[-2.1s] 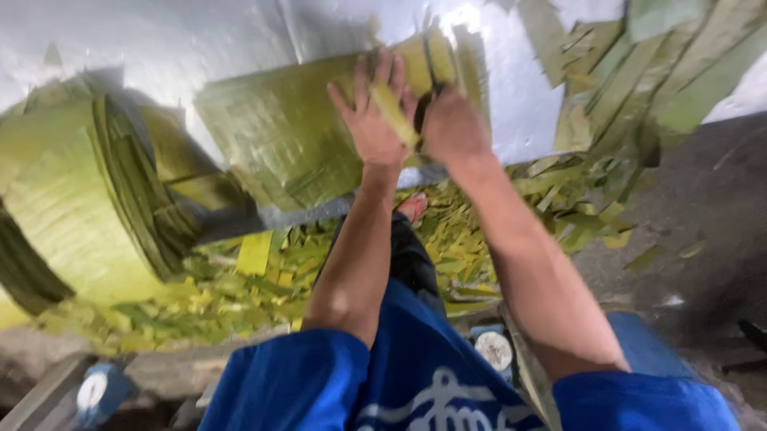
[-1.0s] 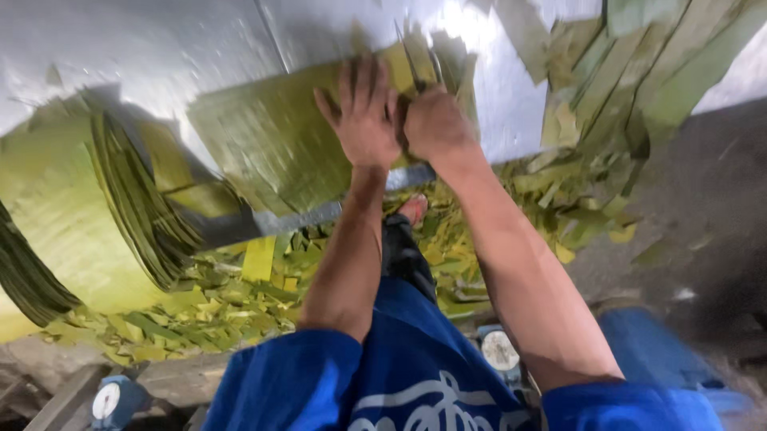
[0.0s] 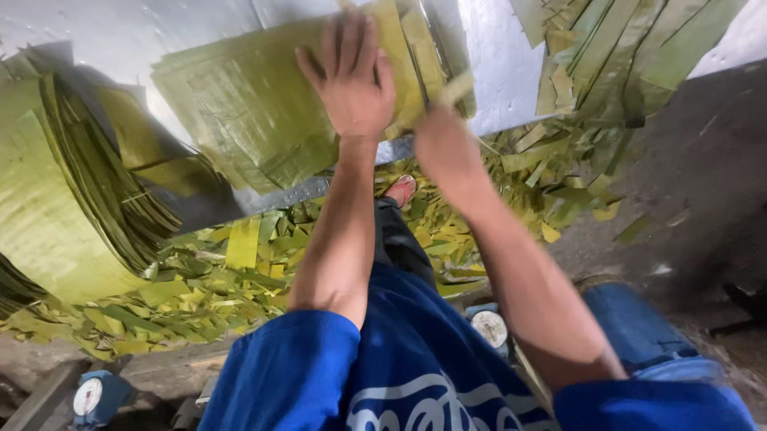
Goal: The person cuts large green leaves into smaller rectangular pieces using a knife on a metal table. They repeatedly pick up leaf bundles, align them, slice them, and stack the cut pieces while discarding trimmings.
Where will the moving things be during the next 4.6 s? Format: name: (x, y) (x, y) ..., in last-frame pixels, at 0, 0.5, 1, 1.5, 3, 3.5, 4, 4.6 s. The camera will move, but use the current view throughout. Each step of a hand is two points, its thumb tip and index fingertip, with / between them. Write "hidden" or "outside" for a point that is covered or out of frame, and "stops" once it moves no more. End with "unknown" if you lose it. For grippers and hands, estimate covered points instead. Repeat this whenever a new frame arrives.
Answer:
black-handled knife: (421, 86) (438, 63) (467, 167) (454, 68) (480, 38) stops
stack of rectangular banana leaf sheets: (288, 98) (292, 94) (300, 89) (297, 88) (312, 105) (396, 182) (712, 254) (688, 266)
left hand: (380, 50)/(371, 18) (381, 46)/(369, 12) (387, 46)/(379, 11) (386, 54)/(377, 16) (370, 86)/(354, 37) (367, 229)/(369, 181) (481, 360)/(480, 281) (441, 288)/(437, 249)
right hand: (426, 126)/(428, 114) (424, 95)/(435, 101) (460, 197)/(471, 195) (427, 120)/(431, 113) (444, 184)/(454, 171) (410, 229)/(472, 126) outside (747, 293)/(746, 290)

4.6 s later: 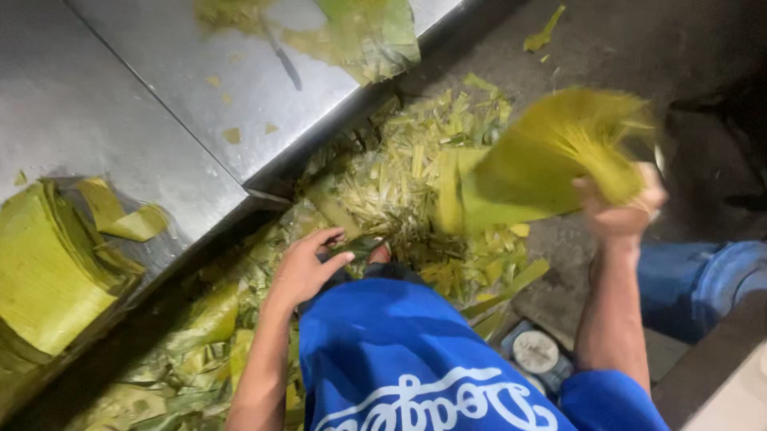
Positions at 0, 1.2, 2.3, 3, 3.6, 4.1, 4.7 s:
stack of rectangular banana leaf sheets: (557, 162) (613, 221) (617, 119) (600, 143) (660, 119) (653, 115) (411, 160)
left hand: (353, 252)/(344, 226) (543, 233)/(553, 199) (403, 232)/(400, 212) (389, 232)/(386, 211) (516, 200)/(503, 85) (398, 178)/(390, 179) (310, 136)/(397, 147)
right hand: (602, 155)/(613, 158) (729, 192)/outside (657, 122)/(660, 112) (662, 132)/(666, 122) (704, 141)/(709, 128) (696, 146)/(706, 120) (485, 191)/(460, 146)

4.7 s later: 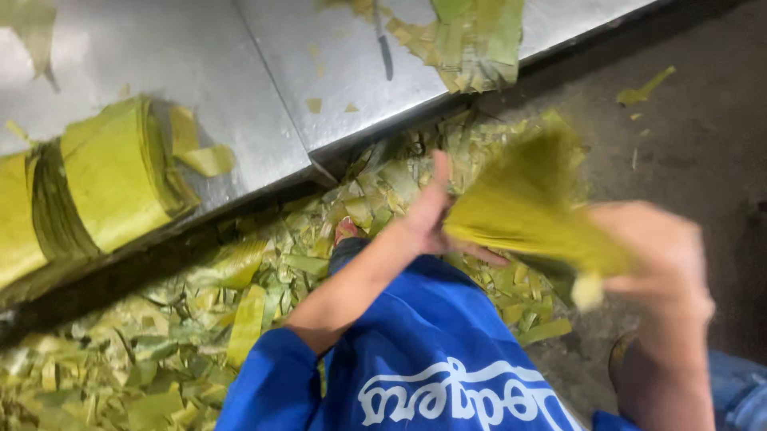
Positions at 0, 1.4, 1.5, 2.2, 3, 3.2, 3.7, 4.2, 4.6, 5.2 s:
stack of rectangular banana leaf sheets: (533, 215) (339, 150) (335, 144) (361, 145) (423, 178) (424, 149) (393, 106) (395, 130) (366, 135) (316, 119)
left hand: (451, 157)/(522, 198) (323, 188)/(333, 174) (322, 186)/(332, 171) (334, 222)/(337, 218) (349, 164)/(348, 142) (345, 165)/(344, 155) (326, 179)/(319, 162) (316, 167)/(305, 130) (303, 190)/(261, 163) (353, 237)/(320, 234)
right hand: (590, 270)/(588, 222) (506, 218)/(501, 224) (514, 229)/(515, 230) (376, 195)/(378, 199) (439, 172)/(417, 166) (427, 162)/(404, 163) (346, 185)/(351, 182) (433, 190)/(430, 190) (724, 141)/(713, 146) (625, 52)/(626, 50)

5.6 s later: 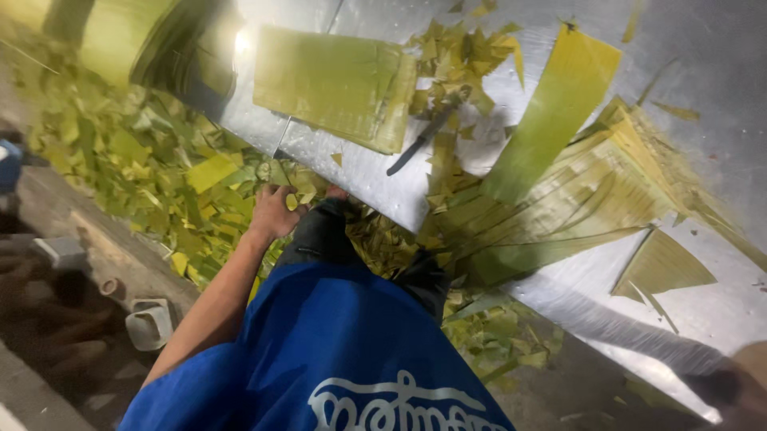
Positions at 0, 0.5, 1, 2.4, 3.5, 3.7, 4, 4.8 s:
black-handled knife: (419, 140) (419, 140) (419, 140) (441, 236) (402, 178) (413, 181) (416, 185) (434, 205)
stack of rectangular banana leaf sheets: (333, 89) (398, 141) (393, 146) (381, 144) (445, 193) (451, 193) (452, 192) (459, 207)
round brown cutting template: (745, 374) (634, 405) (445, 234) (355, 112) (421, 160) (427, 161) stops
left hand: (307, 208)/(294, 190) (339, 130)/(321, 109) (363, 120)/(358, 95) (348, 107)/(345, 80) (444, 182)/(452, 165) (449, 181)/(454, 165) (448, 179)/(450, 166) (442, 190)/(444, 174)
right hand: (662, 311)/(665, 308) (590, 354)/(594, 351) (454, 265)/(464, 256) (479, 243)/(479, 245) (450, 216)/(443, 212) (449, 216)/(446, 214) (445, 213)/(446, 212) (443, 198)/(447, 204)

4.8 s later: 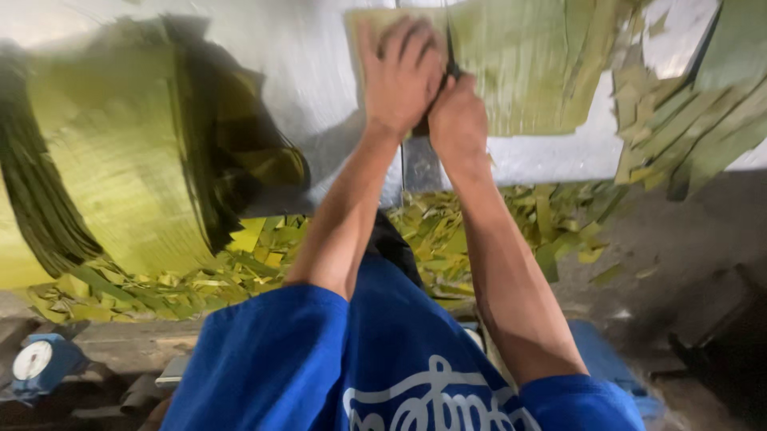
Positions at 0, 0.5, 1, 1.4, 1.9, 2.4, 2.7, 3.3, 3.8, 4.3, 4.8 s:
black-handled knife: (452, 60) (458, 120) (461, 167) (465, 53) (464, 99) (454, 163) (540, 173) (643, 112) (532, 123) (463, 137) (469, 164)
stack of rectangular banana leaf sheets: (479, 66) (490, 80) (491, 69) (493, 57) (491, 74) (486, 65) (488, 71) (487, 61) stops
round brown cutting template: (407, 46) (404, 47) (411, 39) (415, 34) (414, 28) (408, 21) (409, 28) (412, 24) (413, 24) (418, 35) (417, 32)
left hand: (442, 73)/(431, 52) (434, 53)/(430, 41) (440, 39)/(438, 27) (442, 41)/(440, 26) (439, 37)/(433, 30) (436, 32)/(431, 23) (436, 31)/(431, 23) (437, 33)/(432, 21) (443, 30)/(436, 18) (467, 55)/(432, 20) (461, 46)/(432, 20)
right hand: (448, 81)/(456, 86) (454, 149)/(461, 154) (459, 190)/(462, 191) (456, 90)/(467, 97) (456, 136)/(462, 143) (451, 204)/(458, 206) (505, 169)/(506, 173) (568, 111)/(588, 114) (528, 135)/(510, 143) (455, 169)/(462, 171) (459, 193)/(466, 193)

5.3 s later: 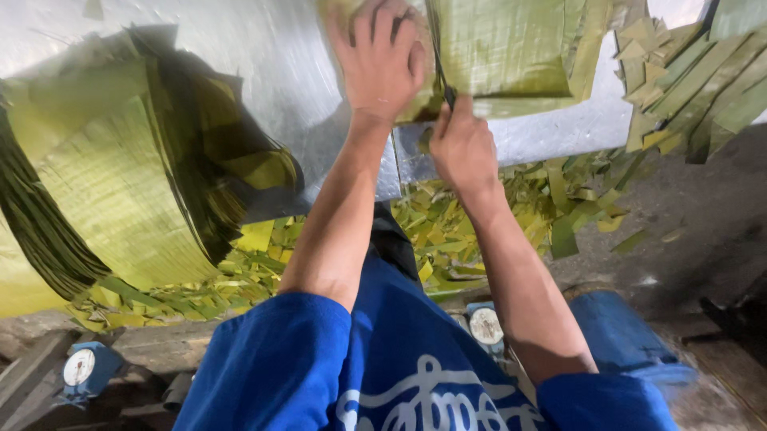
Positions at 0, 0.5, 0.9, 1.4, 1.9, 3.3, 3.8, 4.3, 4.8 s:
black-handled knife: (442, 74) (452, 150) (452, 98) (435, 87) (441, 73) (581, 117) (560, 123) (554, 145) (591, 212)
stack of rectangular banana leaf sheets: (470, 54) (482, 66) (467, 60) (467, 83) (464, 68) (463, 44) (450, 22) (451, 18) (460, 17)
round brown cutting template: (386, 34) (381, 30) (377, 27) (380, 46) (369, 39) (379, 41) (365, 29) stops
left hand: (413, 42)/(407, 32) (415, 28)/(402, 28) (406, 35)/(399, 19) (405, 45)/(401, 24) (400, 42)/(392, 31) (415, 28)/(406, 14) (500, 76)/(517, 22) (501, 70)/(515, 16) (505, 62)/(520, 10)
right hand: (444, 110)/(456, 110) (452, 184)/(467, 178) (452, 134)/(464, 134) (439, 124)/(456, 111) (442, 110)/(456, 108) (516, 105)/(558, 112) (496, 124)/(549, 123) (491, 133)/(525, 138) (559, 217)/(575, 214)

